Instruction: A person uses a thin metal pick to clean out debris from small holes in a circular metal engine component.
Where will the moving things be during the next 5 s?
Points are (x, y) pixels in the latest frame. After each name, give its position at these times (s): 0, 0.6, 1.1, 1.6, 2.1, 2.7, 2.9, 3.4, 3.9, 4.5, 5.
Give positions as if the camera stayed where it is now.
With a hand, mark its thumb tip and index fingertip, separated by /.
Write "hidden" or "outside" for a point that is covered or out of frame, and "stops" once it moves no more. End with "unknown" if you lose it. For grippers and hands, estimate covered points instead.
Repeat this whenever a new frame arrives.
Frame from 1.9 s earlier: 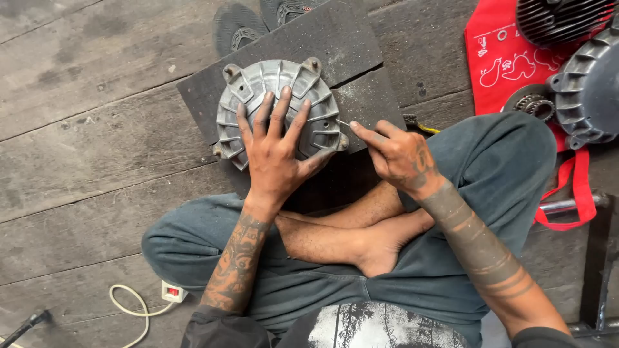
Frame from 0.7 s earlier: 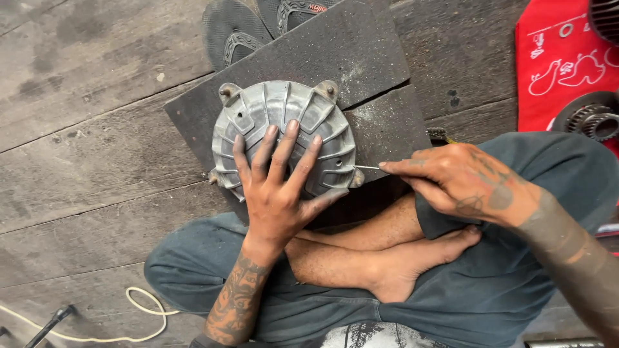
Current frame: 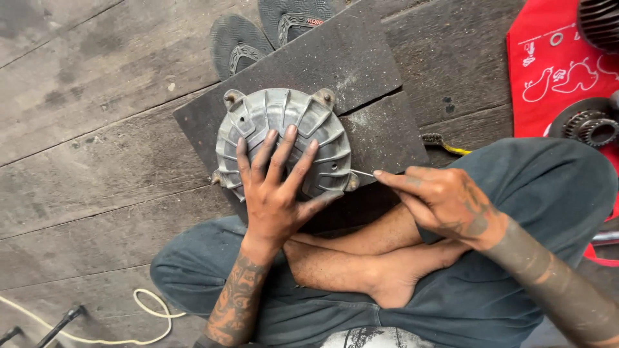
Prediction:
thin metal pick: (367, 174) (357, 171) (367, 172) (364, 174) (361, 176) (358, 175) (364, 175) (356, 174) (367, 163) (368, 153) (363, 155)
right hand: (402, 193)/(377, 176) (395, 193)/(366, 171) (408, 200)/(380, 174) (410, 199)/(374, 174) (396, 196)/(370, 176) (390, 193)/(363, 176) (396, 191)/(372, 176) (393, 205)/(366, 177) (398, 186)/(377, 169) (409, 167)/(379, 150) (407, 163)/(374, 153)

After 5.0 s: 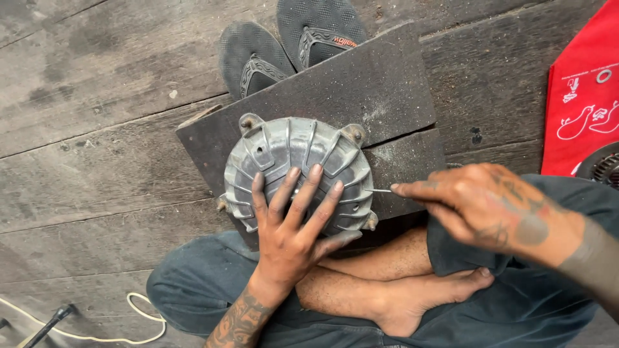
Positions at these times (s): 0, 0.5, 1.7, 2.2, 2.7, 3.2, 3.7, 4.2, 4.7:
ribbed circular metal hub: (298, 181) (299, 180) (294, 181) (292, 182) (293, 178) (292, 182) (289, 183) (279, 220) (292, 196)
thin metal pick: (383, 190) (380, 191) (388, 175) (376, 177) (400, 163) (384, 176) (373, 167) (474, 199) (492, 242)
left hand: (357, 235)/(340, 187) (359, 235)/(341, 186) (343, 240)/(342, 192) (347, 241)/(339, 191) (338, 239)/(341, 192) (338, 239)/(341, 191) (346, 242)/(339, 189) (239, 207)/(206, 184) (262, 219)/(221, 176)
right hand: (432, 206)/(396, 189) (424, 223)/(393, 195) (440, 183)/(406, 170) (426, 206)/(388, 179) (456, 166)/(416, 157) (429, 178)/(399, 170) (406, 189)/(381, 167) (486, 223)/(480, 194) (495, 251)/(497, 234)

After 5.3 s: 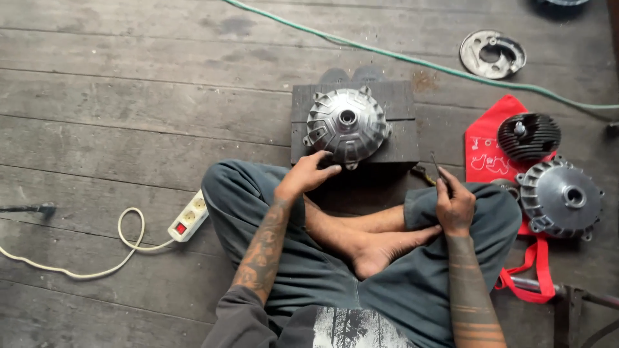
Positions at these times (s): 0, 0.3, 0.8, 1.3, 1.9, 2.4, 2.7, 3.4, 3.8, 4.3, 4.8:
ribbed circular metal hub: (346, 125) (349, 121) (350, 117) (351, 116) (352, 111) (351, 110) (353, 111) (360, 104) (357, 111) stops
thin metal pick: (436, 166) (434, 163) (432, 151) (430, 155) (383, 143) (382, 131) (389, 140) (377, 147) (378, 148) (375, 156) (375, 147)
left hand: (342, 167)/(331, 156) (331, 144)/(331, 110) (358, 127)/(345, 90) (366, 123)/(338, 92) (369, 126)/(359, 90) (367, 123)/(359, 90) (368, 125)/(359, 92) (380, 139)/(355, 91) (378, 140)/(355, 102) stops
right hand: (442, 178)/(441, 165) (439, 173)/(437, 161) (434, 163)/(436, 151) (430, 162)/(431, 153) (391, 161)/(389, 147) (389, 145)/(384, 133) (401, 152)/(393, 141) (401, 160)/(384, 145) (404, 160)/(387, 144) (410, 173)/(385, 153) (406, 153)/(381, 145)

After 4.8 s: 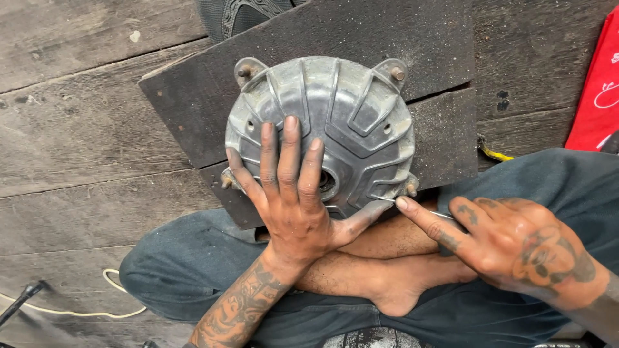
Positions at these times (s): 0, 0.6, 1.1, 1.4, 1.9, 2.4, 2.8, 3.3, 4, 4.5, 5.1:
ribbed circular metal hub: (319, 145) (319, 149) (324, 148) (322, 146) (331, 147) (335, 144) (334, 146) (338, 146) (339, 146) (343, 147) (349, 147)
thin metal pick: (389, 199) (384, 199) (388, 203) (383, 201) (414, 209) (414, 211) (403, 210) (408, 214) (401, 210) (410, 206) (408, 205)
left hand: (389, 201)/(316, 141) (381, 207)/(318, 144) (385, 211)/(321, 142) (381, 207)/(323, 144) (387, 215)/(328, 144) (402, 213)/(347, 153) (399, 216)/(354, 155) (397, 219)/(353, 157) (398, 218)/(355, 155) (409, 211)/(353, 147) (409, 210)/(366, 145)
right hand: (462, 215)/(403, 203) (450, 219)/(395, 202) (458, 227)/(407, 207) (449, 218)/(396, 204) (464, 233)/(433, 212) (461, 231)/(428, 214) (443, 234)/(416, 215) (451, 231)/(428, 217) (436, 235)/(414, 218) (445, 232)/(428, 215) (431, 235)/(421, 213)

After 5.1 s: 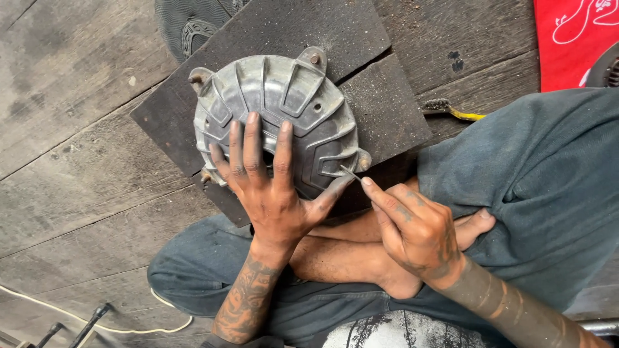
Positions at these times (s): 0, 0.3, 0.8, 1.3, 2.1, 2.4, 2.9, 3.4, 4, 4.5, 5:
thin metal pick: (354, 175) (356, 176) (354, 172) (352, 163) stops
right hand: (383, 200)/(365, 180) (385, 213)/(367, 180) (378, 217)/(364, 181) (363, 203)/(359, 167) (372, 203)/(360, 171) (380, 208)/(364, 175) (377, 205)/(363, 173) (376, 203)/(364, 175) (377, 200)/(366, 173) stops

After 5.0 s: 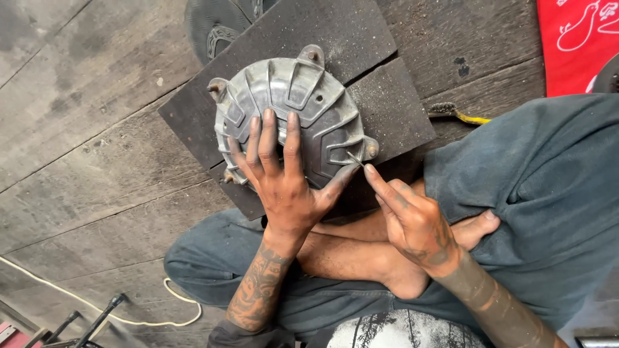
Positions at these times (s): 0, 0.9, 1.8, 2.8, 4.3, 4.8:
ribbed circular metal hub: (289, 127) (286, 135) (286, 161) (278, 172) (268, 168) (263, 179)
thin metal pick: (359, 160) (357, 160) (456, 159) (450, 139) (359, 230) (373, 224)
left hand: (356, 166)/(293, 116) (355, 169)/(292, 119) (251, 195)/(225, 172) (248, 207)/(235, 192) (290, 226)/(286, 212) (302, 248)/(291, 232)
right hand: (381, 194)/(369, 168) (378, 200)/(368, 166) (449, 175)/(456, 141) (446, 167)/(456, 135) (371, 253)/(365, 242) (380, 243)/(376, 230)

